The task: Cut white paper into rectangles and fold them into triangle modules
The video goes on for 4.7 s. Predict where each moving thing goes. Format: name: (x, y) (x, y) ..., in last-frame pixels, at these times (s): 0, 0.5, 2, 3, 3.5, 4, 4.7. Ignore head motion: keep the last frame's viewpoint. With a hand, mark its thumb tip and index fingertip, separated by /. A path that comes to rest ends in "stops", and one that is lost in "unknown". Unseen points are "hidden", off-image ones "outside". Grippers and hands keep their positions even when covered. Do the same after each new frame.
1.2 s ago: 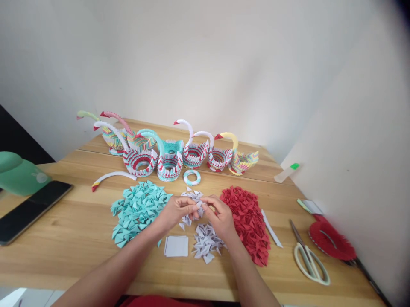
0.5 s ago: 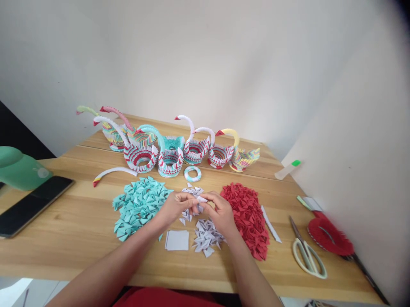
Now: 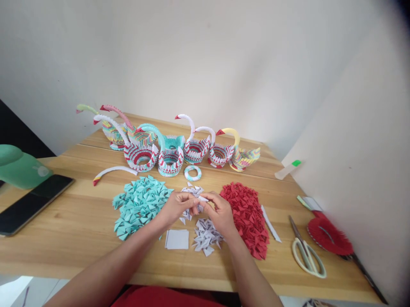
left hand: (200, 199)/(197, 210) (198, 199)/(196, 207) (199, 200)/(200, 202) (198, 203)/(199, 199) (196, 199)/(199, 196) (198, 200)/(200, 198) (192, 201)/(200, 192)
right hand: (202, 202)/(199, 196) (205, 198)/(203, 189) (203, 199)/(199, 193) (202, 199)/(200, 194) (203, 199)/(200, 193) (202, 200)/(199, 195) (200, 200)/(196, 197)

